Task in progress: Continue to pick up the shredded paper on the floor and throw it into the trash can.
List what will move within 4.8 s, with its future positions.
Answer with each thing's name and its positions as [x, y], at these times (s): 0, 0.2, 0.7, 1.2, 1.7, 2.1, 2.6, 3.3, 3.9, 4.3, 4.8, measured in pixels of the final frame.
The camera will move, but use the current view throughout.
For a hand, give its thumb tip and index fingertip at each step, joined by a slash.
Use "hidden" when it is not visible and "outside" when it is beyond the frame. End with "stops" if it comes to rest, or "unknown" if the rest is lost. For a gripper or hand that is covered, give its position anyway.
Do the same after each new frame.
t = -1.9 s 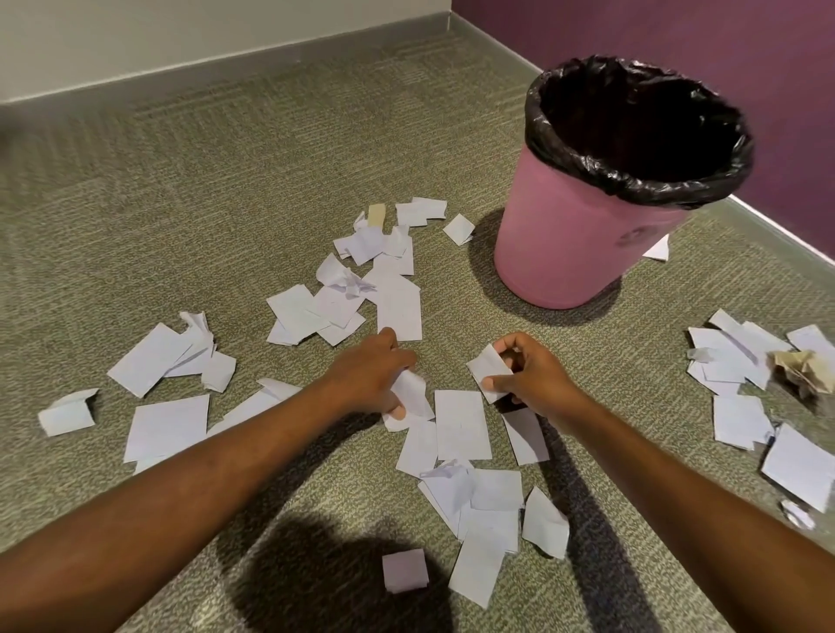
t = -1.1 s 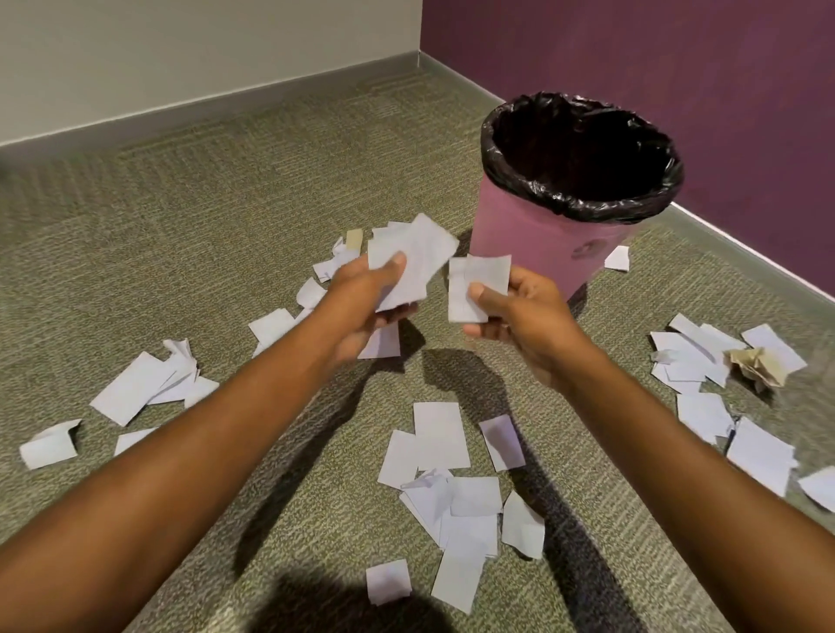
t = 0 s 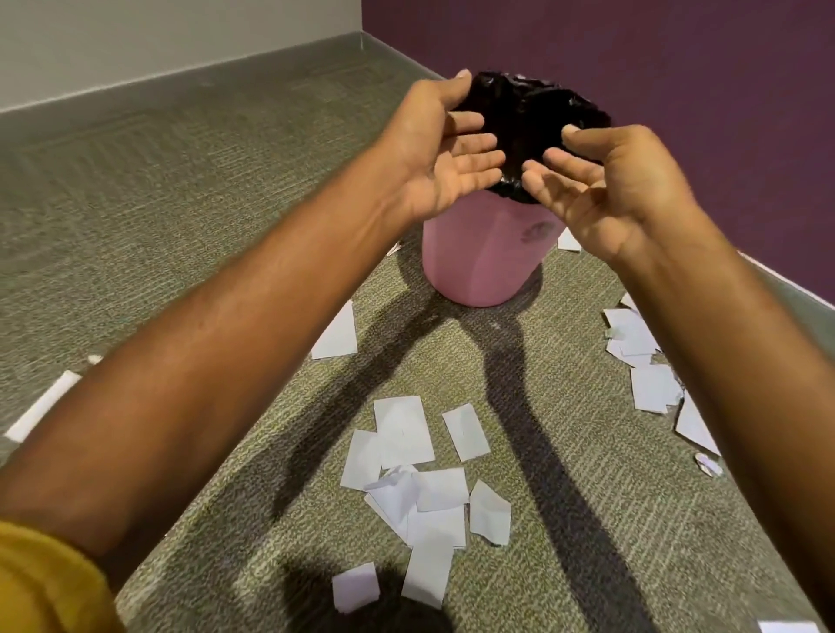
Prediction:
flat white paper pieces: [403, 429] [403, 429] [403, 429] [405, 427] [363, 431] [354, 469] [355, 475] [384, 381] [501, 172] [528, 151] hidden
small white paper pieces: [466, 432] [466, 432] [466, 432] [458, 435] [462, 447] [461, 501] [470, 496] [476, 412] [551, 203] [583, 147] hidden
left hand: [472, 94]/[487, 137] [444, 129]/[472, 148] [419, 362]/[410, 356] [414, 435]/[398, 392] [370, 399]/[377, 407] [368, 483]/[376, 434] [367, 481]/[371, 430] [380, 373]/[384, 369] [487, 166]/[504, 170] [495, 58]/[517, 153] [465, 80]/[499, 152]
right hand: [560, 147]/[553, 146] [551, 173]/[545, 160] [474, 343]/[471, 337] [439, 448]/[469, 421] [455, 473]/[458, 442] [467, 533]/[464, 480] [469, 518]/[460, 487] [461, 420]/[462, 404] [580, 146]/[522, 163] [643, 56]/[568, 106] [644, 67]/[560, 151]

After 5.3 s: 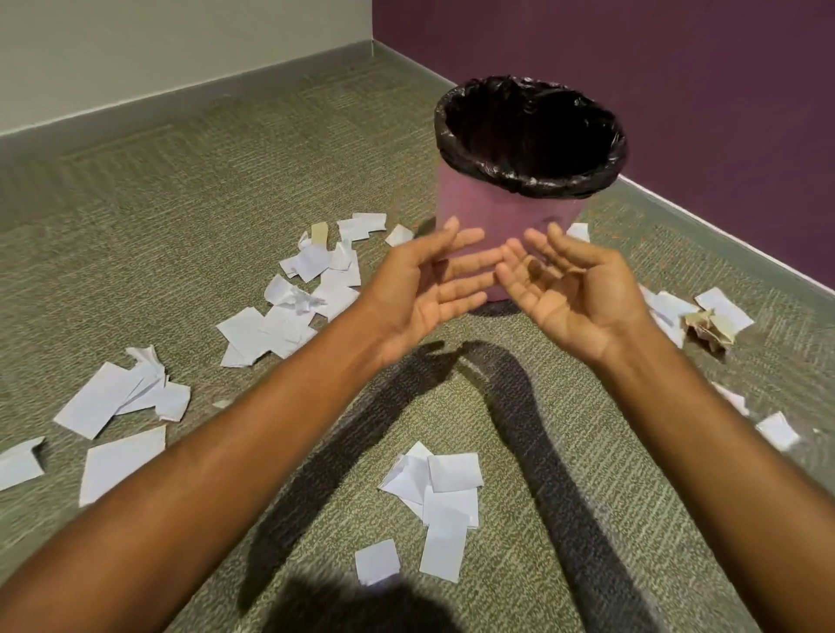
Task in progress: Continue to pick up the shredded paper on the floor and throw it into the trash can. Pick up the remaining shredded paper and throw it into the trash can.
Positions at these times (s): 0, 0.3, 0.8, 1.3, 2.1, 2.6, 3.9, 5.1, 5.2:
bunch of white paper scraps: [438, 497] [438, 497] [437, 502] [439, 505] [455, 400] [496, 263] hidden hidden hidden
left hand: [458, 227]/[485, 241] [458, 352]/[467, 342] [413, 502]/[433, 437] [410, 467]/[410, 450] [418, 394]/[420, 396] [439, 261]/[453, 263] [481, 24]/[485, 116] [308, 478]/[321, 461] [286, 496]/[301, 477]
right hand: [543, 234]/[525, 239] [485, 355]/[477, 348] [443, 533]/[432, 439] [453, 524]/[459, 455] [464, 398]/[475, 381] [502, 272]/[500, 273] [595, 98]/[580, 148] [365, 591]/[356, 519] [369, 576]/[354, 531]

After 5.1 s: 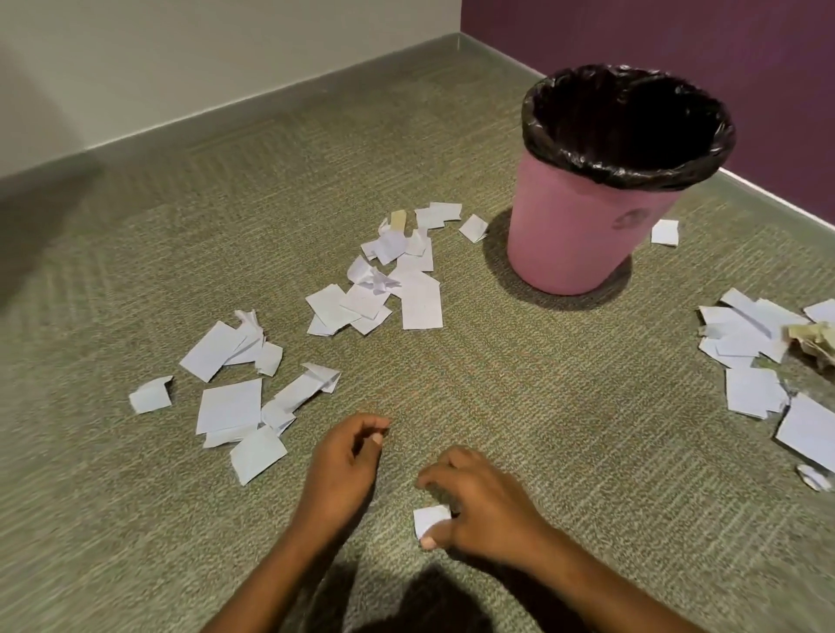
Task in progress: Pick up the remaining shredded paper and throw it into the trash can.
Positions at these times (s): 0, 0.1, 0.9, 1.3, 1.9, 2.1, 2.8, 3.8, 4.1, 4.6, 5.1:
small folded paper square: [432, 522] [430, 511] [384, 413] [343, 341] [318, 358] [321, 367] hidden hidden hidden hidden hidden
creased white paper strip: [304, 388] [304, 388] [304, 388] [304, 388] [300, 390] [303, 389] [352, 286] [668, 90] [647, 100] hidden hidden
white paper scraps: [258, 452] [258, 452] [261, 445] [254, 448] [272, 418] [272, 417] [339, 323] [609, 107] [605, 115] hidden hidden
left hand: [379, 436]/[391, 422] [360, 448]/[373, 433] [264, 453]/[242, 434] [252, 446]/[249, 450] [291, 420]/[269, 398] [289, 416]/[269, 409] [324, 308]/[345, 299] [547, 1]/[607, 75] [546, 6]/[590, 83] [540, 21]/[585, 95] [458, 222]/[468, 202]
right hand: [423, 542]/[418, 480] [426, 531]/[415, 489] [376, 424]/[386, 412] [339, 347]/[336, 341] [312, 388]/[305, 369] [317, 390]/[315, 373] [350, 296]/[348, 296] [672, 56]/[634, 63] [690, 46]/[653, 107] [686, 48]/[644, 110] [486, 195]/[477, 191]

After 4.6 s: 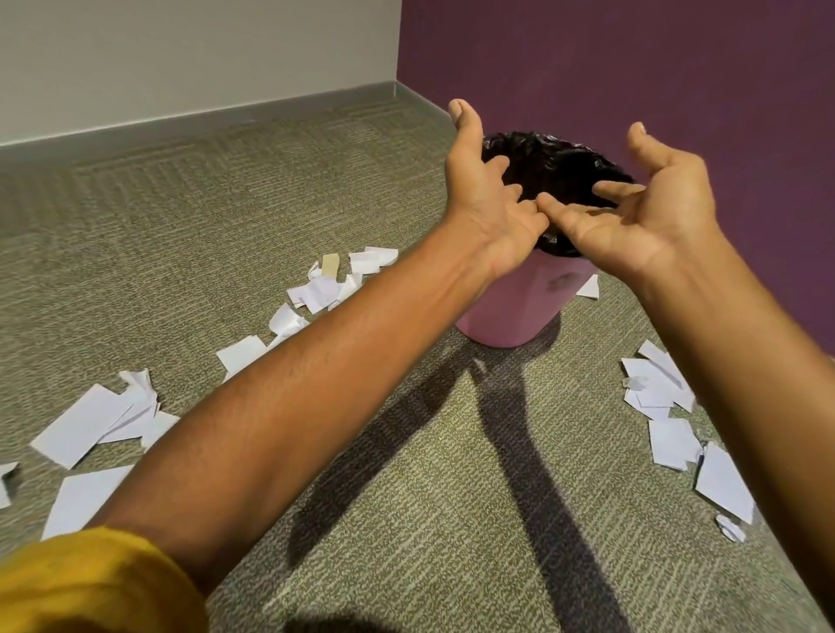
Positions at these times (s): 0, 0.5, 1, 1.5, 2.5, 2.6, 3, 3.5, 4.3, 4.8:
folded white paper scraps: outside outside outside outside outside outside outside outside [21, 452] [85, 442]
left hand: [479, 91]/[520, 164] [395, 289]/[405, 265] [230, 450]/[225, 421] [141, 502]/[62, 489] [89, 553]/[114, 499] [101, 544]/[113, 516] [89, 533]/[98, 521] [18, 462]/outside [11, 457]/[11, 450] [116, 437]/[81, 430]
right hand: [613, 134]/[575, 183] [425, 260]/[415, 254] [255, 439]/[250, 430] [195, 484]/[198, 468] [188, 513]/[177, 481] [182, 513]/[177, 474] [150, 531]/[138, 463] [112, 528]/[146, 453] [111, 530]/[132, 440] [110, 519]/[127, 469]

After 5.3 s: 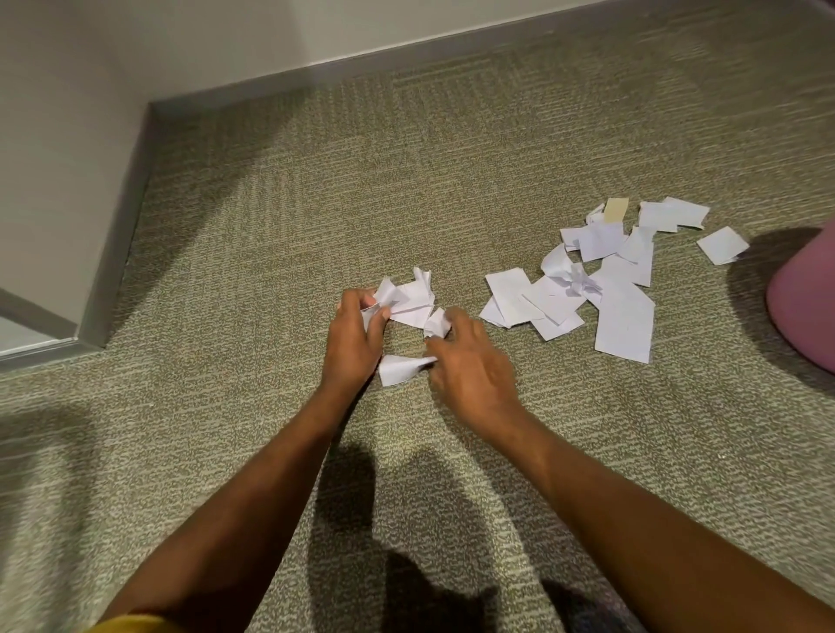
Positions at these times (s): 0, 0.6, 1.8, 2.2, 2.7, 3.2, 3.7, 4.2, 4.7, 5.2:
stack of white paper pieces: [404, 368] [409, 345] [429, 346] [528, 275] outside outside hidden hidden hidden hidden
folded white paper scraps: [380, 301] [351, 313] [390, 353] hidden hidden hidden hidden hidden hidden hidden
left hand: [384, 309]/[373, 304] [357, 320]/[345, 302] [420, 362]/[412, 334] [531, 272]/[526, 265] outside outside outside [830, 143]/[807, 163] [444, 288]/[459, 253] [424, 306]/[420, 286]
right hand: [437, 367]/[435, 349] [437, 351]/[440, 353] [445, 354]/[448, 340] [548, 286]/[545, 277] outside outside outside outside [579, 298]/[568, 298] [548, 318]/[539, 317]

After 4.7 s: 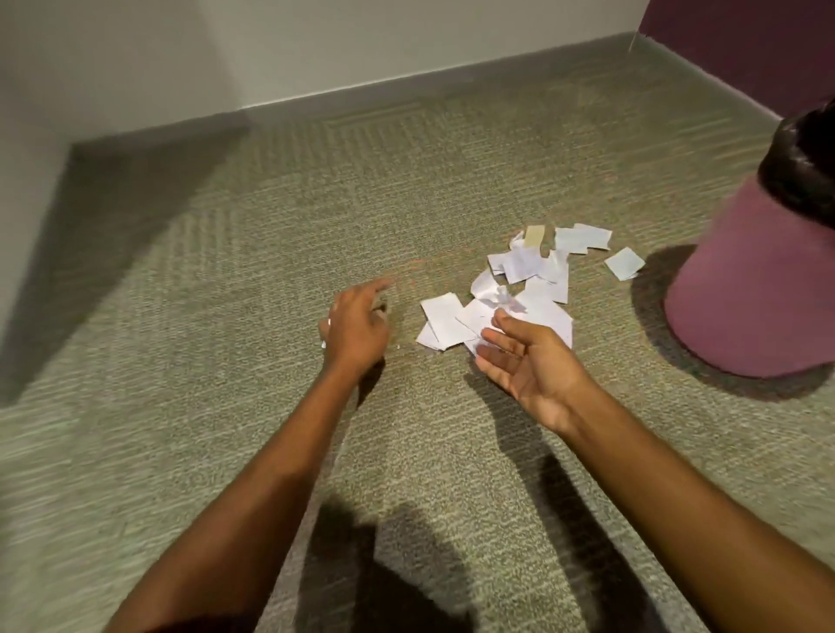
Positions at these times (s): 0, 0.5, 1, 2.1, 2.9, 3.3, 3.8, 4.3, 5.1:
crumpled white paper scraps: [378, 304] [354, 334] [370, 348] [422, 312] [443, 323] [512, 279] [795, 140] outside hidden
bunch of creased white paper: [465, 318] [465, 318] [465, 318] [473, 307] [505, 328] [588, 286] outside outside hidden
left hand: [376, 317]/[388, 284] [360, 336]/[356, 317] [361, 346]/[364, 338] [433, 319]/[426, 304] [459, 330]/[461, 318] [521, 301]/[536, 277] [773, 176]/[797, 143] outside [663, 178]/[673, 193]
right hand: [495, 319]/[486, 320] [472, 340]/[466, 339] [453, 349]/[450, 348] [490, 346]/[484, 338] [530, 337]/[524, 321] [601, 293]/[604, 282] outside outside [768, 260]/[766, 239]

